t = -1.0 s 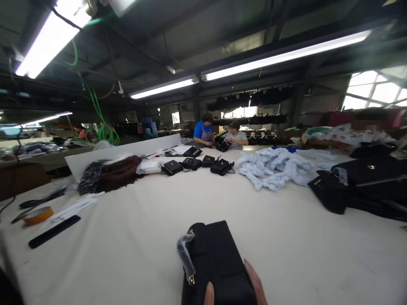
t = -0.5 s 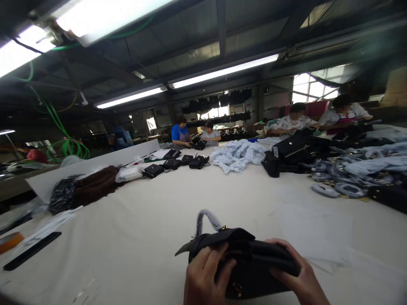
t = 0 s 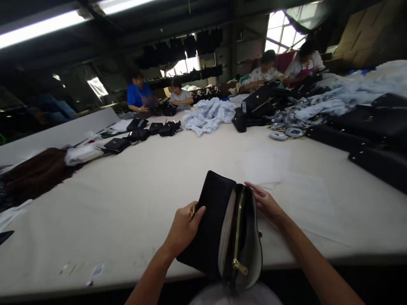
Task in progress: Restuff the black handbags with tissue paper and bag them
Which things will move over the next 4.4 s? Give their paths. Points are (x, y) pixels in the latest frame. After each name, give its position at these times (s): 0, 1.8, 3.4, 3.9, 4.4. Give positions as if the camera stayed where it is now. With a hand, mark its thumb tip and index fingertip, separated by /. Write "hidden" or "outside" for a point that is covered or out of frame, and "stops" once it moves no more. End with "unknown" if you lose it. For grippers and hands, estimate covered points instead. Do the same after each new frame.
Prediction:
black handbag with gold clasp: (226, 233) (228, 228) hidden hidden (213, 209)
white tissue paper sheet: hidden hidden outside outside (284, 212)
left hand: (202, 204)/(201, 213) (207, 198)/(204, 181) unknown
right hand: (253, 192)/(246, 184) (253, 234)/(248, 236) outside outside (280, 213)/(277, 203)

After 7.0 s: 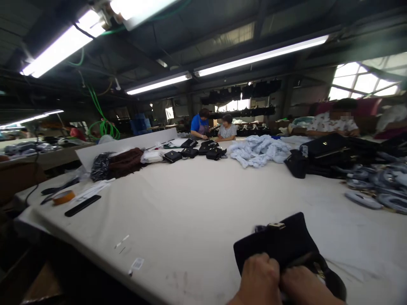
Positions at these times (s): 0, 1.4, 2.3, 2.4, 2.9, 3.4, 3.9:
black handbag with gold clasp: (286, 258) (268, 258) (271, 264) (274, 265) (273, 271) (273, 270) (273, 273)
left hand: (275, 288)/(282, 283) (309, 275)/(312, 281) (311, 264)/(323, 278) (307, 256)/(313, 263) (319, 262)/(319, 258) (316, 262)/(311, 251) (317, 259)/(312, 264)

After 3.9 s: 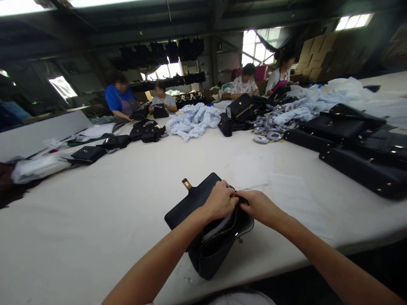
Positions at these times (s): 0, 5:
left hand: (237, 199)/(234, 204) (115, 183)/(112, 179)

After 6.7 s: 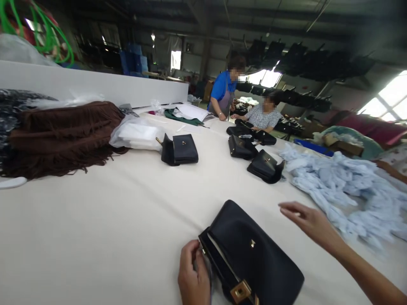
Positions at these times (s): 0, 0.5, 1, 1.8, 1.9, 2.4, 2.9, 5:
black handbag with gold clasp: (253, 254) (249, 258) (249, 258) (249, 258) (249, 258) (256, 302) outside hidden
black handbag with gold clasp: (266, 166) (264, 168) (251, 242) stops
black handbag with gold clasp: (181, 149) (181, 149) (181, 149) (201, 162) (214, 169) (327, 283) outside hidden
left hand: (199, 252)/(200, 246) (200, 250)/(203, 245) (195, 253)/(200, 248) (189, 250)/(197, 247) (190, 249)/(197, 245) (214, 253)/(214, 240) outside unknown
right hand: (281, 216)/(278, 214) (270, 181)/(271, 182) unknown

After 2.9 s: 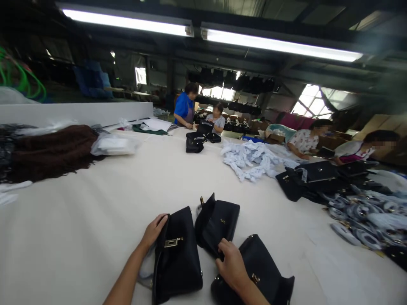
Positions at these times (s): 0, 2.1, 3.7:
black handbag with gold clasp: (178, 252) outside outside
black handbag with gold clasp: (258, 273) (258, 273) (295, 303)
black handbag with gold clasp: (218, 223) (257, 278) (257, 278)
left hand: (168, 216)/(169, 216) outside unknown
right hand: (224, 262)/(221, 258) outside unknown

